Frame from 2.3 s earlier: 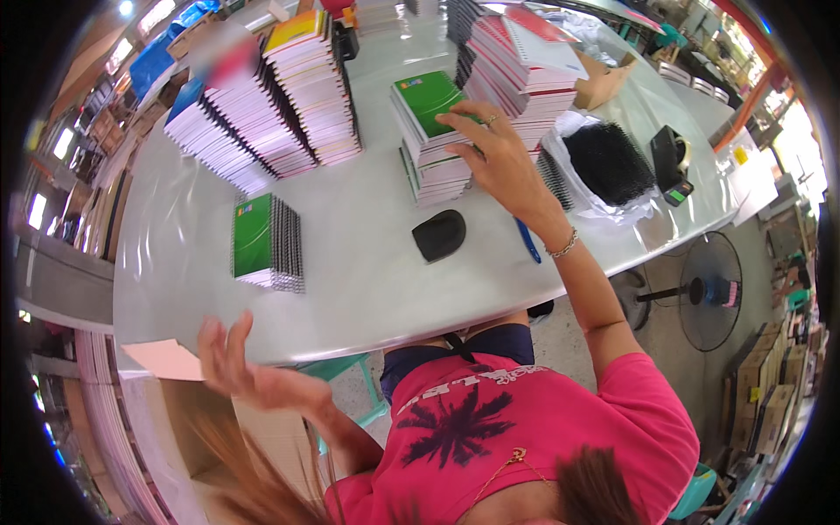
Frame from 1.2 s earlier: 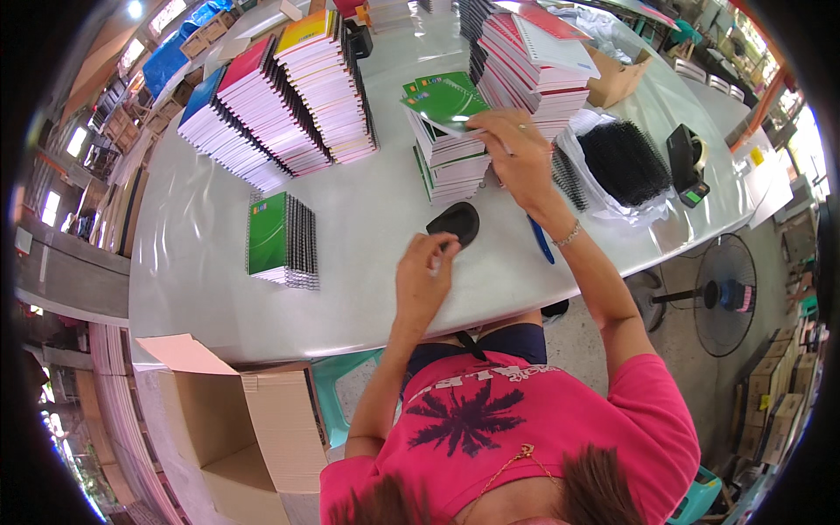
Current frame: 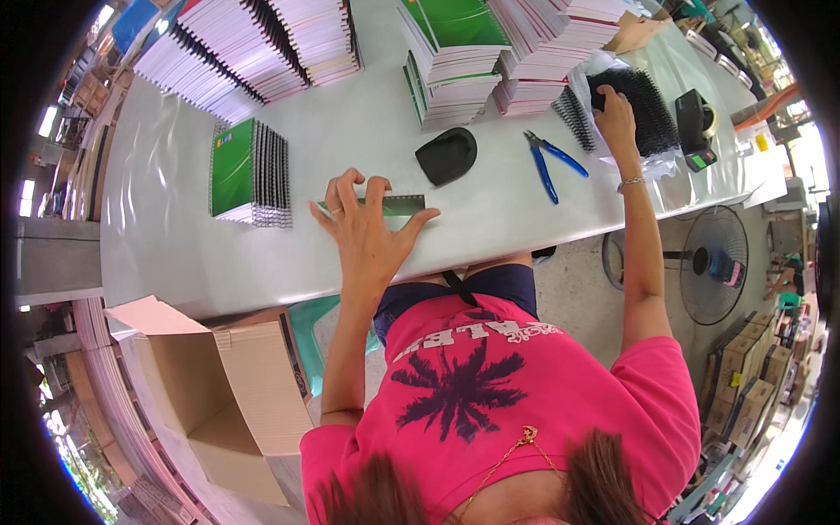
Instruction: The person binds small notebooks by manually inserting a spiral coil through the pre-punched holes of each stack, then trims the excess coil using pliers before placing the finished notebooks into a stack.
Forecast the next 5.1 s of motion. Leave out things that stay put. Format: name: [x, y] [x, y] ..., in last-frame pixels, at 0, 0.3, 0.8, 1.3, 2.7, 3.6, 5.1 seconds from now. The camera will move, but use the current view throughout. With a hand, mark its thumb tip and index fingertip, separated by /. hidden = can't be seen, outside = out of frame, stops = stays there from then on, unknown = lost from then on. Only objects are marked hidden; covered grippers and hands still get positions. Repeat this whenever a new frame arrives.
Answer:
black spiral coil: hidden hidden [638, 90] [475, 176] [474, 177] [441, 199] [477, 222]
black rounded rubber pad: [446, 155] [446, 155] [446, 155] [446, 155] [446, 155] [446, 155] [454, 170]
left hand: [426, 209]/[386, 192] [425, 197]/[388, 189] [422, 198]/[389, 188] [423, 199]/[391, 190] [417, 196]/[389, 189] [405, 208]/[356, 191] [426, 217]/[371, 187]
right hand: [598, 107]/[598, 88] [599, 102]/[600, 91] [626, 90]/[624, 78] [458, 185]/[456, 167] [430, 189]/[426, 182] [417, 210]/[423, 181] [456, 207]/[454, 164]

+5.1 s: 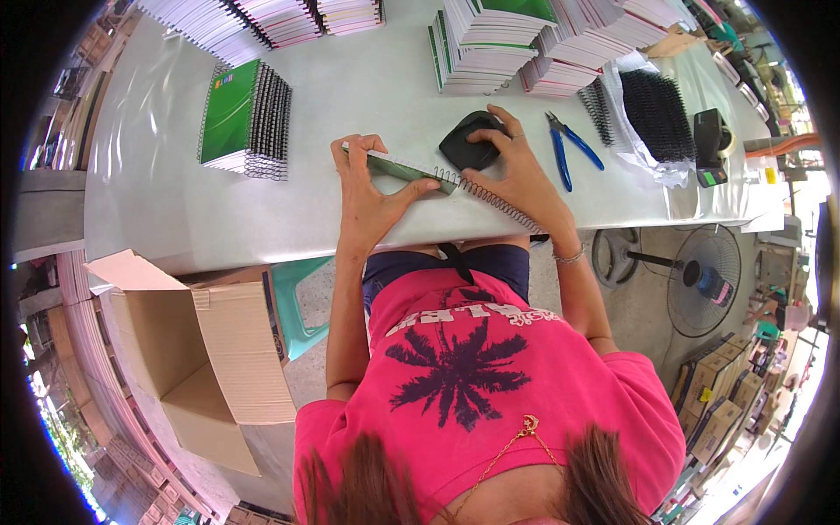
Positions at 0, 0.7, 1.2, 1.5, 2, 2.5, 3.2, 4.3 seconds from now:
small green notebook: [400, 169] [402, 172] [398, 175] [399, 169] [399, 173] [417, 175] [440, 171] [433, 179]
black spiral coil: [488, 198] [503, 213] [487, 203] [476, 197] [463, 200] [439, 184] [456, 160] [428, 167]
black rounded rubber pad: [472, 140] [460, 193] [446, 198] [442, 167] [429, 163] [429, 147] [460, 137] [460, 137]
blue-handled cutting pliers: [567, 143] [567, 143] [567, 143] [567, 143] [567, 143] [567, 143] [553, 160] [447, 246]
left hand: [435, 186]/[381, 145] [432, 191]/[377, 149] [439, 199]/[378, 150] [438, 194]/[371, 135] [429, 192]/[378, 134] [444, 201]/[384, 137] [406, 168]/[403, 155] [397, 201]/[395, 172]
right hand: [467, 179]/[471, 135] [498, 217]/[467, 198] [475, 226]/[450, 201] [468, 188]/[441, 169] [449, 195]/[428, 171] [448, 167]/[435, 152] [529, 174]/[552, 135] [449, 227]/[428, 231]

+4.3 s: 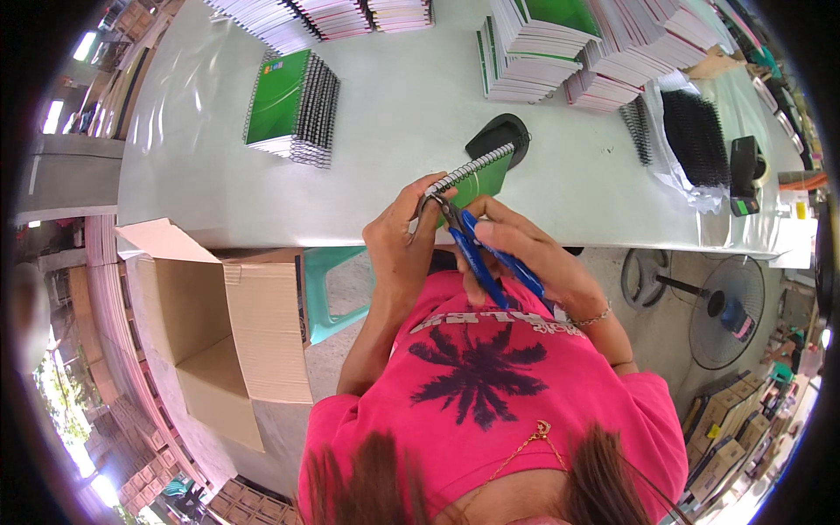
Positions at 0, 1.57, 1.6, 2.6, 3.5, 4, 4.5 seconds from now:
small green notebook: [472, 180] [282, 82] [282, 83] [272, 97] stops
small green notebook: [559, 13] outside outside [434, 172] stops
black spiral coil: [469, 168] [302, 80] [301, 81] [299, 93] stops
black spiral coil: hidden hidden hidden hidden [685, 110] [624, 133] [534, 167]
blue-handled cutting pliers: [480, 245] [600, 154] stops
left hand: [435, 198]/[435, 170] [320, 98]/[256, 66] [320, 94]/[257, 61] [403, 172]/[418, 157] [482, 173]/[440, 164] [477, 174]/[444, 165] [475, 174]/[452, 161]
right hand: [484, 227]/[463, 230] [560, 40]/[552, 14] [562, 39]/[553, 15] [659, 113]/[664, 100] [680, 97]/[671, 91] [614, 137]/[607, 123] [502, 172]/[499, 156]

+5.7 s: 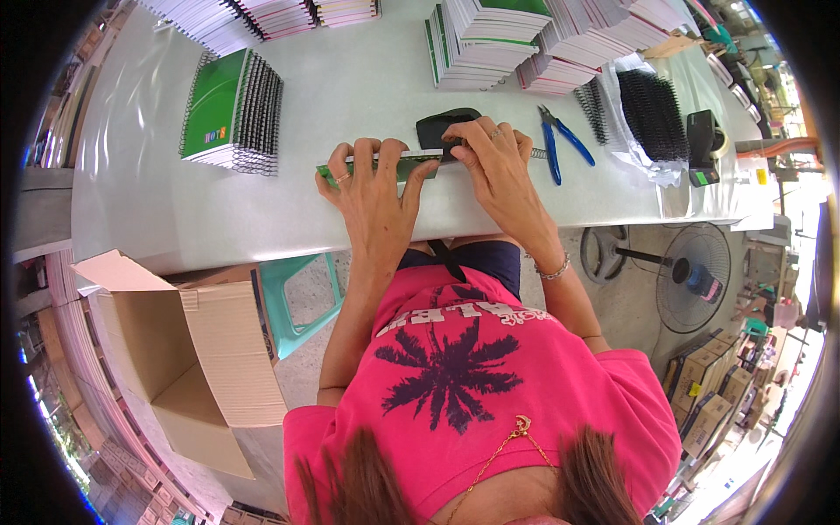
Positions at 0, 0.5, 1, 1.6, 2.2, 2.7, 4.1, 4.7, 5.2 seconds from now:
small green notebook: [381, 168] [381, 167] [380, 167] [381, 168] [379, 169] [366, 180] [382, 177] [401, 191] [403, 185]
black spiral coil: [493, 154] [490, 149] [489, 155] [488, 157] [487, 159] [458, 210] [453, 206] [440, 206] [435, 200]
black rounded rubber pad: [446, 129] [446, 129] [446, 129] [446, 129] [446, 129] [449, 133] [440, 163] [443, 174] [427, 186]
left hand: [430, 166]/[403, 155] [429, 166]/[402, 154] [429, 165]/[403, 154] [428, 167]/[404, 153] [415, 165]/[366, 139] [396, 198]/[349, 166] [405, 196]/[366, 161] [422, 207]/[365, 153] [415, 204]/[373, 142]
right hand: [459, 152]/[450, 136] [454, 153]/[442, 141] [451, 158]/[444, 141] [452, 162]/[448, 146] [437, 164]/[437, 156] [427, 166]/[456, 124] [452, 187]/[434, 162] [454, 194]/[435, 169] [441, 202]/[422, 170]

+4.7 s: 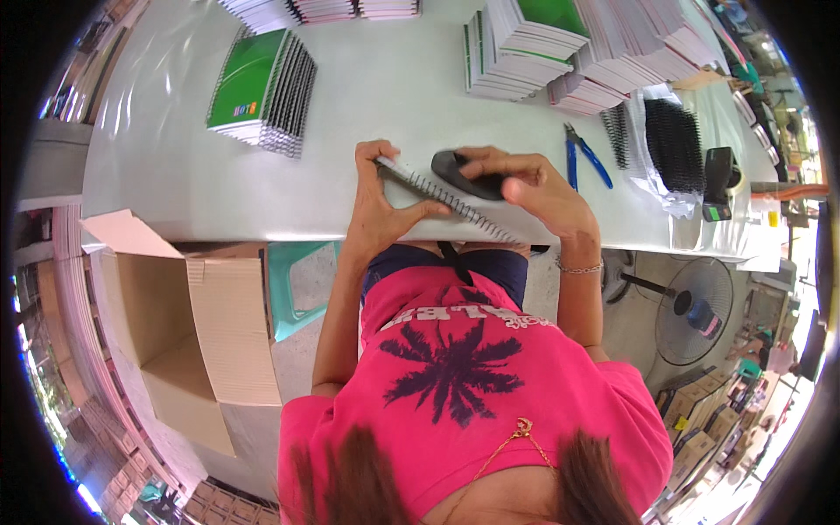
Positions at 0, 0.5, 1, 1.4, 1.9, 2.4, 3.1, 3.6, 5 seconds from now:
small green notebook: [423, 186] [424, 182] [441, 180] [458, 164] [463, 158] [457, 166] [207, 62] [255, 82] [245, 72]
small green notebook: [551, 13] [551, 13] [551, 13] [551, 13] [551, 13] [551, 13] [551, 13] [551, 13] outside
black spiral coil: [459, 206] [454, 200] [453, 178] [471, 156] [468, 145] [447, 153] [231, 42] [279, 73] [272, 70]
black rounded rubber pad: [469, 175] [452, 183] [462, 133] [485, 132] [485, 132] [485, 132] [485, 132] [485, 132] [494, 128]
blue-handled cutting pliers: [581, 154] [581, 154] [581, 154] [588, 157] [443, 199] [451, 244] [573, 150] [574, 147] [580, 156]
left hand: [441, 205]/[391, 145] [435, 201]/[401, 135] [440, 183]/[408, 138] [425, 160]/[414, 143] [412, 173]/[414, 153] [408, 192]/[408, 167] outside [285, 27]/[304, 28] [468, 162]/[475, 149]
right hand: [476, 195]/[460, 169] [464, 201]/[447, 168] [460, 154]/[466, 115] [577, 170]/[603, 154] [448, 226]/[460, 176] [459, 222]/[427, 221] [564, 154]/[579, 133] [566, 154]/[581, 135] [526, 41]/[528, 12]

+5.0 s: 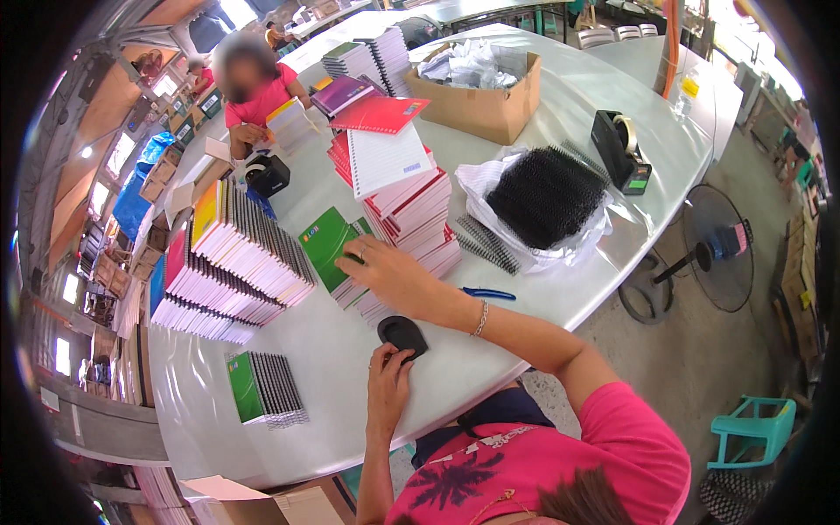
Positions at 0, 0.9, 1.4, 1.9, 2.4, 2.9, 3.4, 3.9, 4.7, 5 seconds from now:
small green notebook: [331, 245] [335, 251] [448, 415] [451, 411] [387, 401] [354, 393] stops
black spiral coil: hidden hidden hidden hidden hidden hidden hidden hidden [514, 223] [463, 317]
left hand: [410, 366]/[409, 355] [379, 362]/[361, 347] [431, 385]/[461, 383] [440, 402]/[461, 384] [370, 402]/[369, 389] [353, 405]/[352, 387] [401, 388]/[365, 378] [403, 383]/[375, 388] [388, 382]/[366, 388] [397, 385]/[377, 391]
right hand: [361, 279]/[344, 262] [376, 289]/[349, 274] [440, 374]/[425, 368] [460, 359]/[449, 356] [524, 234]/[518, 231] [515, 218]/[510, 207] [514, 229]/[508, 211] [515, 223]/[508, 210] [509, 225]/[503, 214] [444, 322]/[429, 314]

